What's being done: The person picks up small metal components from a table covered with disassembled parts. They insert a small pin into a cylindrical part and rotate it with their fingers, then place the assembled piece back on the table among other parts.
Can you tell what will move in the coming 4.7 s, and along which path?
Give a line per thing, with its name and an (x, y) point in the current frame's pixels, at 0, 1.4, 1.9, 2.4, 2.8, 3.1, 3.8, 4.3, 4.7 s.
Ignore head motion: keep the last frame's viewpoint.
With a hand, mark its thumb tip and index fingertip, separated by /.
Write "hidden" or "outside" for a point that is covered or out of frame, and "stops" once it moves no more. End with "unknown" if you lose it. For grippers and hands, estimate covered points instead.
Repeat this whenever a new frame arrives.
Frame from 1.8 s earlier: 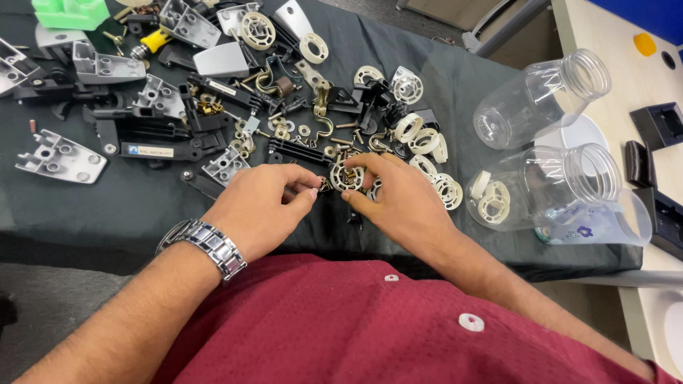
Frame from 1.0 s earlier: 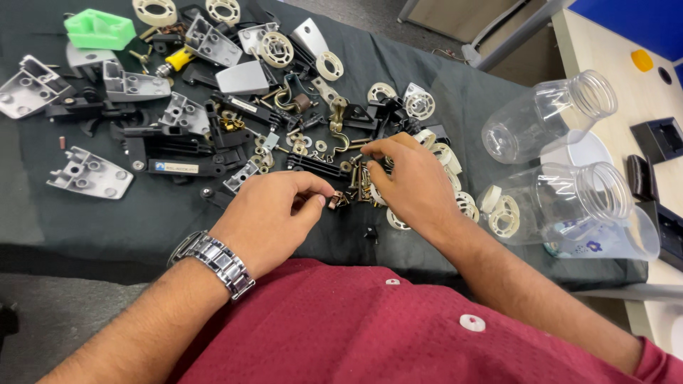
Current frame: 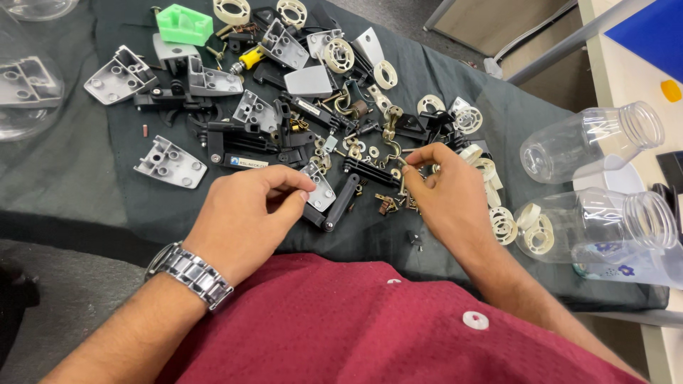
small metal bolt: (410, 150) (344, 165) (366, 195) (319, 182) (336, 190) (350, 186) (383, 175) (388, 176) (415, 186)
black hinge arm with silver plate: (318, 189) (318, 189) (318, 189) (319, 181) (344, 194) (357, 191) (357, 191) (357, 191) hidden
black hinge assembly with label: (252, 147) (297, 155) (307, 121) (284, 159) (287, 163) (222, 148) stops
left hand: (300, 194)/(307, 186) (281, 160)/(288, 135) (307, 144)/(320, 115) (282, 163)/(287, 117) (283, 151)/(281, 142) (317, 148)/(318, 151) (320, 150)/(321, 145) (366, 171)/(368, 166) (401, 178)/(406, 179)
right hand: (409, 175)/(414, 170) (351, 174)/(354, 162) (375, 202)/(377, 193) (332, 188)/(329, 179) (345, 195)/(344, 187) (360, 191)/(359, 183) (388, 182)/(392, 173) (391, 187)/(388, 173) (418, 195)/(415, 186)

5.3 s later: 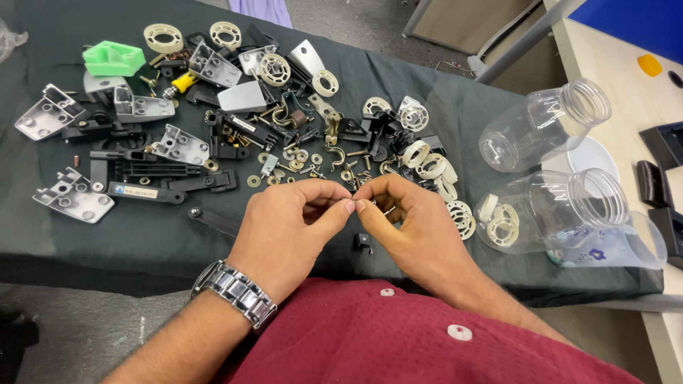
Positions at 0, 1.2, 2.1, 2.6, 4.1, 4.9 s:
small metal bolt: (353, 198) (374, 218) (381, 233) (394, 237) (431, 212) (468, 209)
left hand: (348, 207)/(347, 200) (379, 231)/(368, 220) (387, 247)/(378, 246) (395, 252)/(386, 243) (439, 229)/(430, 213) (479, 228)/(464, 216)
right hand: (359, 208)/(359, 203) (381, 218)/(381, 218) (386, 232)/(381, 244) (391, 237)/(387, 239) (441, 206)/(427, 220) (480, 195)/(466, 210)

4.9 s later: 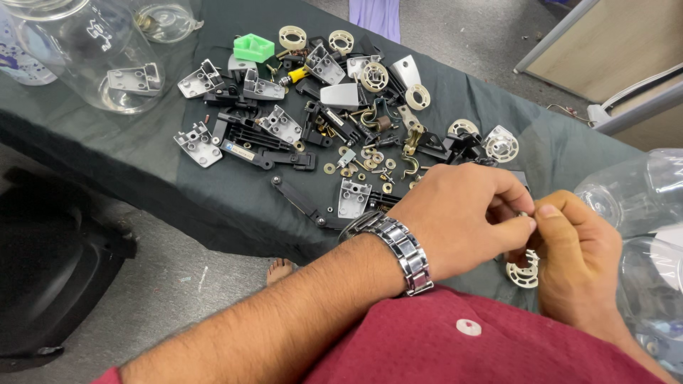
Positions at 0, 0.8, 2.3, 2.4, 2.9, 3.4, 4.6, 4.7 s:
small metal bolt: (527, 215) (545, 213) (518, 177) (517, 175) (515, 173) (515, 173) (481, 168) (477, 168)
left hand: (530, 225)/(519, 216) (537, 218)/(526, 208) (517, 175)/(508, 168) (518, 177)/(508, 170) (517, 179)/(507, 168) (522, 181)/(514, 172) (487, 174)/(481, 167) (479, 171)/(478, 169)
right hand: (548, 211)/(528, 225) (566, 220)/(546, 212) (533, 178)/(523, 174) (535, 170)/(523, 175) (534, 168)/(518, 175) (532, 166)/(513, 188) (496, 162)/(483, 181) (494, 170)/(484, 175)

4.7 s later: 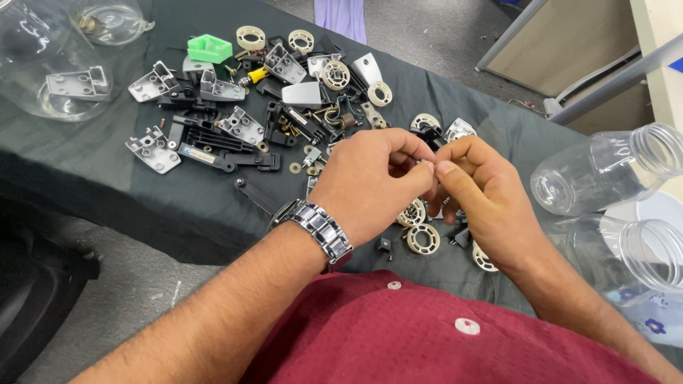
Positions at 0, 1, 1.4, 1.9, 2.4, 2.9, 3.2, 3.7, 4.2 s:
small metal bolt: (429, 163) (399, 157) (340, 148) (351, 141) (386, 152) (407, 151) (428, 158) (434, 159) (439, 164)
left hand: (429, 167)/(429, 165) (395, 157)/(397, 159) (326, 143)/(333, 145) (339, 134)/(346, 144) (373, 144)/(376, 147) (399, 144)/(405, 149) (426, 156)/(428, 159) (431, 155)/(432, 159) (439, 162)/(442, 163)
right hand: (445, 165)/(437, 170) (414, 166)/(404, 171) (357, 152)/(350, 158) (369, 150)/(362, 158) (393, 163)/(395, 158) (426, 161)/(417, 163) (444, 161)/(432, 179) (440, 168)/(441, 164) (459, 164)/(443, 183)

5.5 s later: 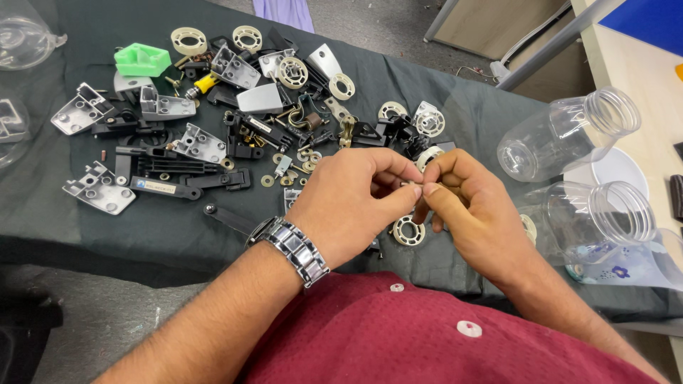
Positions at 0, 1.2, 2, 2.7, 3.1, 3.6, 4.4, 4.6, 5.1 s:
small metal bolt: (413, 185) (414, 190) (428, 192) (421, 193) (422, 189) (424, 184) (423, 180) (424, 186) (420, 179)
left hand: (417, 191)/(416, 181) (414, 192)/(409, 190) (425, 192)/(423, 197) (427, 198)/(422, 194) (433, 194)/(427, 194) (433, 187)/(430, 189) (434, 182)/(430, 184) (434, 189)/(430, 190) (424, 181)/(427, 185)
right hand: (427, 186)/(425, 187) (434, 180)/(415, 201) (442, 195)/(432, 192) (442, 188)/(429, 200) (441, 184)/(427, 207) (434, 194)/(431, 191) (443, 181)/(430, 193) (447, 171)/(425, 204) (434, 185)/(427, 191)

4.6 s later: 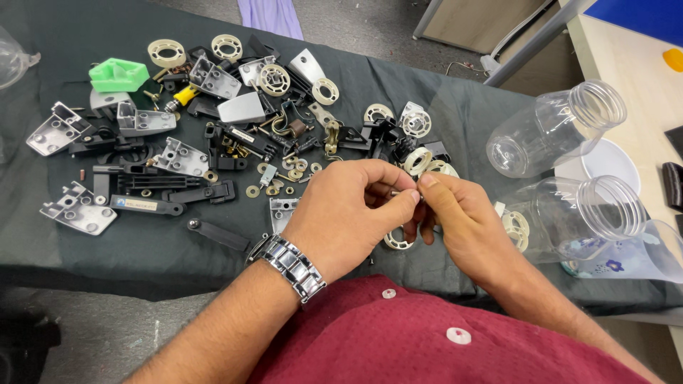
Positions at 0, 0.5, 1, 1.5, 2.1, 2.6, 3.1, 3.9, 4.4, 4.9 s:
right hand: (428, 178)/(409, 212) (416, 192)/(410, 198) (415, 202)/(409, 194) (421, 191)/(410, 216) (421, 199)/(410, 217) (420, 194)/(407, 209) (421, 189)/(407, 206) (430, 179)/(406, 209) (421, 184)/(403, 216) (415, 185)/(404, 207)

